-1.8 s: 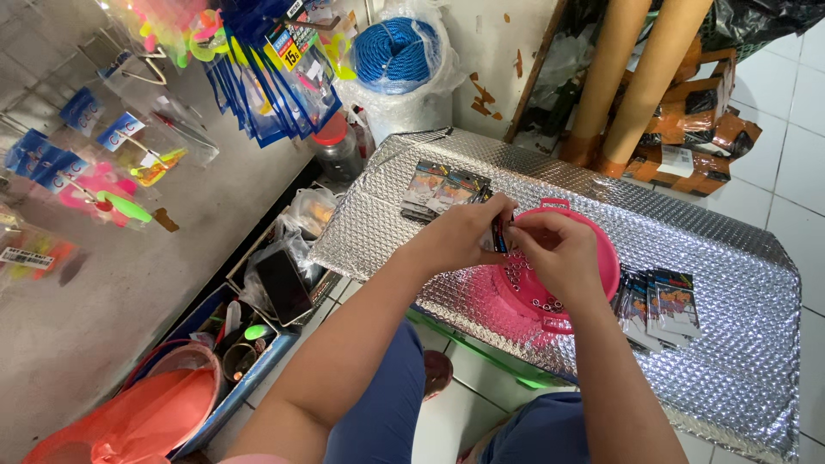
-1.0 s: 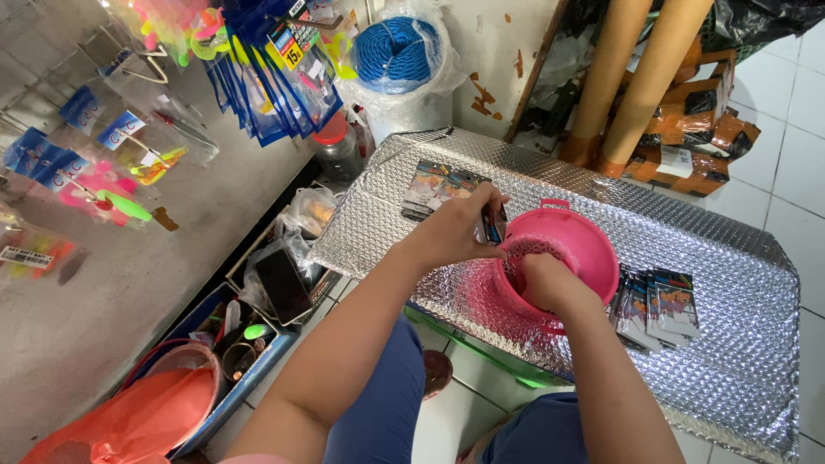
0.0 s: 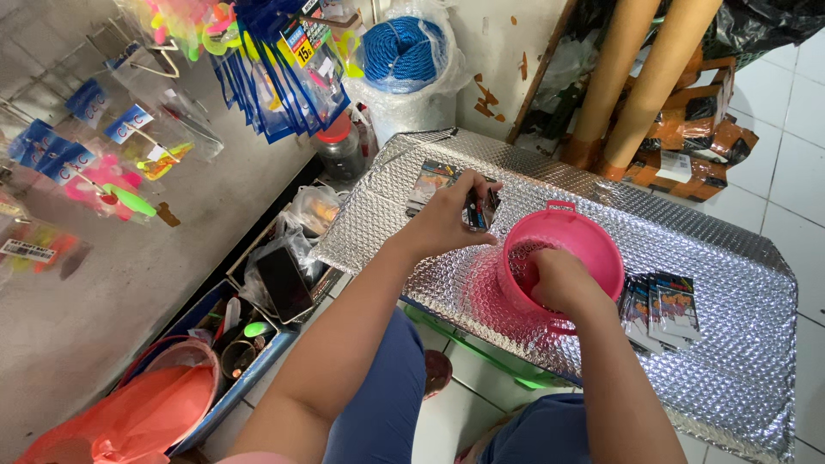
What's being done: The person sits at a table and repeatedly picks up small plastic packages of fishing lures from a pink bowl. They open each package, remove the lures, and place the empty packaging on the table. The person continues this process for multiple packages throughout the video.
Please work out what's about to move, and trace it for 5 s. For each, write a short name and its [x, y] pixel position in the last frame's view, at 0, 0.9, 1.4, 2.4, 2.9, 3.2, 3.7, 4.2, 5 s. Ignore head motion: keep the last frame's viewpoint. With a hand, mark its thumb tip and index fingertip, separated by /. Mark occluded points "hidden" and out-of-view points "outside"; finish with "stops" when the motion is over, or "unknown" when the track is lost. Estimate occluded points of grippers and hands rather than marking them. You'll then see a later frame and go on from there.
small printed plastic packet: [480, 210] [486, 217] [487, 212] [486, 217] [488, 219] [489, 217] [491, 220] [498, 228] [499, 231]
left hand: [507, 249]/[489, 197] [495, 252]/[492, 204] [499, 241]/[500, 162] [506, 245]/[500, 206] [508, 249]/[495, 215] [509, 248]/[492, 214] [511, 252]/[497, 215] [512, 262]/[503, 222] [512, 266]/[510, 223]
right hand: [540, 295]/[529, 286] [507, 215]/[500, 202] [506, 214]/[512, 193] [501, 208]/[514, 202] [537, 282]/[536, 273] [535, 303]/[535, 294] [547, 299]/[537, 290] [540, 224]/[541, 210] [525, 220]/[530, 208]

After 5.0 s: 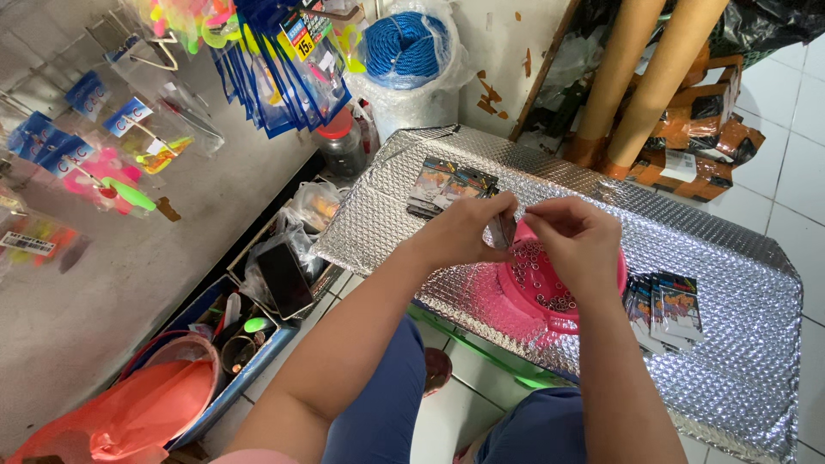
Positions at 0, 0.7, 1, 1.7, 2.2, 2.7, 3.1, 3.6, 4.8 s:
left hand: [512, 264]/[510, 221] [505, 255]/[492, 209] [503, 255]/[493, 210] [510, 261]/[501, 218] stops
right hand: [526, 218]/[531, 206] [546, 310]/[546, 291] [549, 294]/[546, 285] [511, 220]/[519, 202] [536, 239]/[540, 228] [546, 314]/[547, 294] [550, 301]/[549, 288] [542, 236]/[536, 223] [551, 306]/[555, 285]

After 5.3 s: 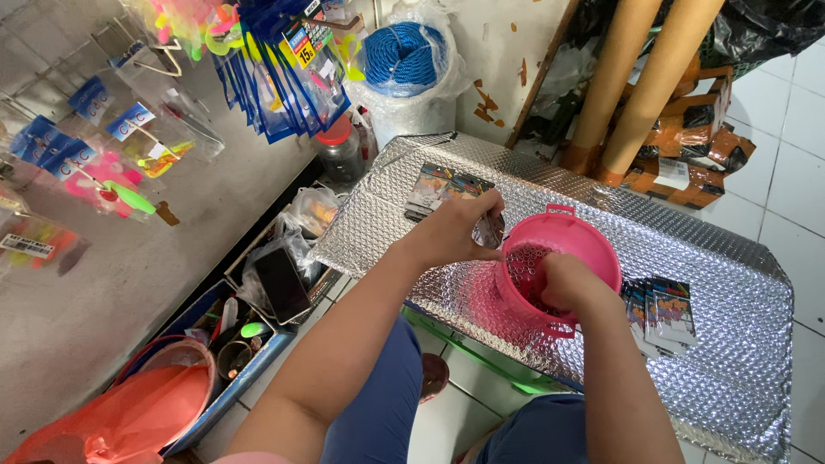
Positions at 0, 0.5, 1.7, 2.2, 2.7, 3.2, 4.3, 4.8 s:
small printed plastic packet: [489, 228] [488, 231] [496, 230] [515, 222] [524, 223] [527, 223] [517, 208] [455, 198]
left hand: [503, 264]/[494, 220] [505, 265]/[497, 221] [505, 266]/[517, 197] [505, 259]/[517, 184] [503, 269]/[525, 190] [503, 269]/[525, 190] [497, 226]/[499, 186] [447, 199]/[440, 184]
right hand: [547, 309]/[545, 294] [546, 311]/[544, 293] [510, 238]/[513, 224] [538, 223]/[538, 211] [547, 215]/[549, 209] [552, 217]/[553, 207] [531, 219]/[536, 218] [561, 214]/[567, 210]

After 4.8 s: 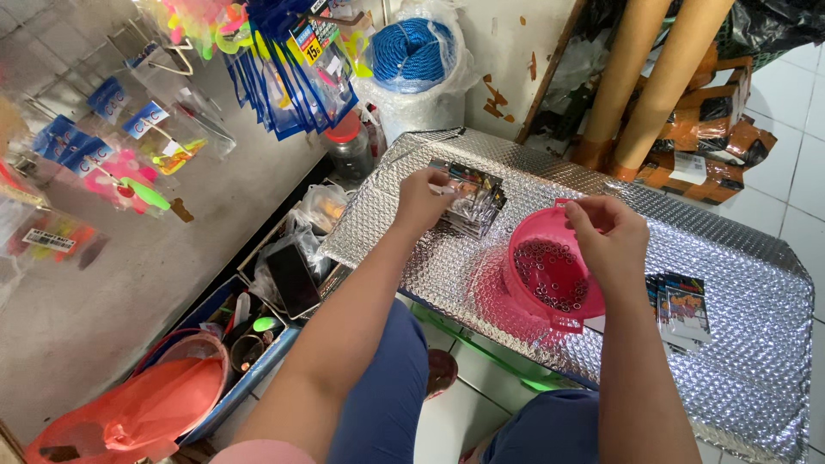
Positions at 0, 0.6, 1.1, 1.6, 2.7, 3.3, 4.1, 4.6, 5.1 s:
small printed plastic packet: [462, 193] [466, 192] [472, 193] [473, 192] [453, 178] stops
small printed plastic packet: [688, 309] [688, 309] [675, 313] [695, 282] [522, 236] [535, 235] [538, 223] [531, 224] [528, 226]
left hand: [454, 194]/[447, 179] [469, 185]/[463, 178] [484, 191]/[475, 178] [488, 193]/[477, 178] [515, 217]/[521, 214] [505, 223]/[524, 179] [540, 251]/[552, 183] [539, 250]/[540, 207] [534, 249]/[541, 210]
right hand: [569, 208]/[574, 204] [699, 231]/[696, 224] [643, 296]/[665, 284] [671, 297]/[697, 294] [522, 273]/[532, 235] [542, 243]/[548, 231] [530, 238]/[543, 224] [565, 233]/[564, 228] [523, 290]/[524, 262]

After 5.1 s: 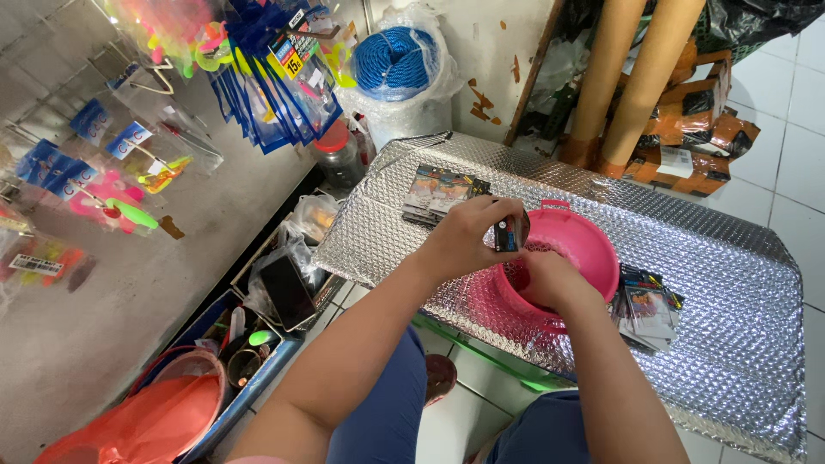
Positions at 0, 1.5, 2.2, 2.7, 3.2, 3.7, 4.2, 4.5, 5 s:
small printed plastic packet: [509, 233] [495, 223] [459, 219] [454, 211] [459, 212] [470, 219] [471, 220] [467, 218] [475, 222]
left hand: [523, 252]/[527, 213] [513, 251]/[509, 205] [476, 251]/[472, 205] [472, 240]/[465, 193] [477, 242]/[470, 196] [484, 251]/[482, 205] [485, 251]/[481, 205] [485, 247]/[480, 207] [490, 253]/[485, 212]
right hand: [516, 293]/[516, 264] [533, 237]/[537, 218] [510, 205]/[509, 203] [509, 282]/[522, 267] [523, 287]/[525, 275] [509, 227]/[508, 214] [509, 250]/[508, 250] [503, 345]/[492, 346] [487, 358]/[479, 366]

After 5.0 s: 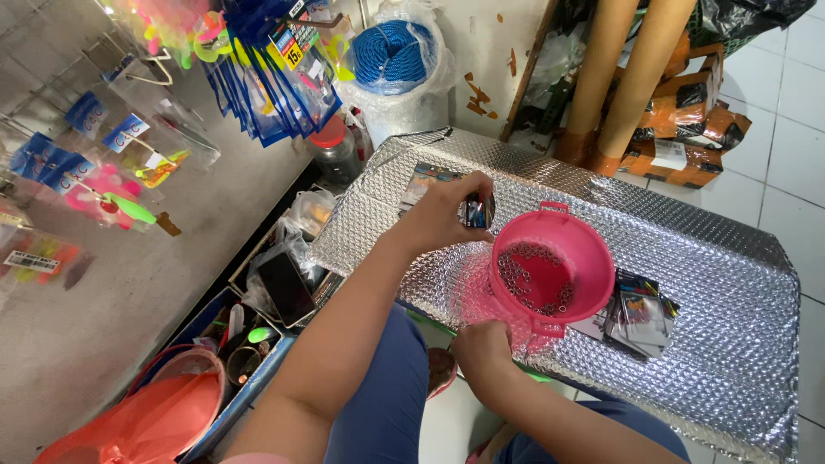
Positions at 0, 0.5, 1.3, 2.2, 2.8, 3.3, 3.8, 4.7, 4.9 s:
small printed plastic packet: [476, 211] [476, 210] [496, 225] [495, 223] [492, 221] [494, 228] [484, 221] [490, 227] [491, 229]
left hand: [491, 242]/[486, 201] [492, 244]/[487, 196] [516, 259]/[503, 210] [508, 252]/[504, 207] [509, 251]/[502, 205] [510, 254]/[509, 211] [506, 250]/[491, 206] [506, 253]/[495, 212] [506, 253]/[497, 214]
right hand: [488, 349]/[480, 357] [517, 267]/[524, 261] [521, 293]/[519, 293] [524, 221]/[524, 206] [521, 214]/[524, 203] [505, 223]/[508, 211] [508, 298]/[529, 278] [520, 229]/[519, 213] [507, 227]/[506, 213]

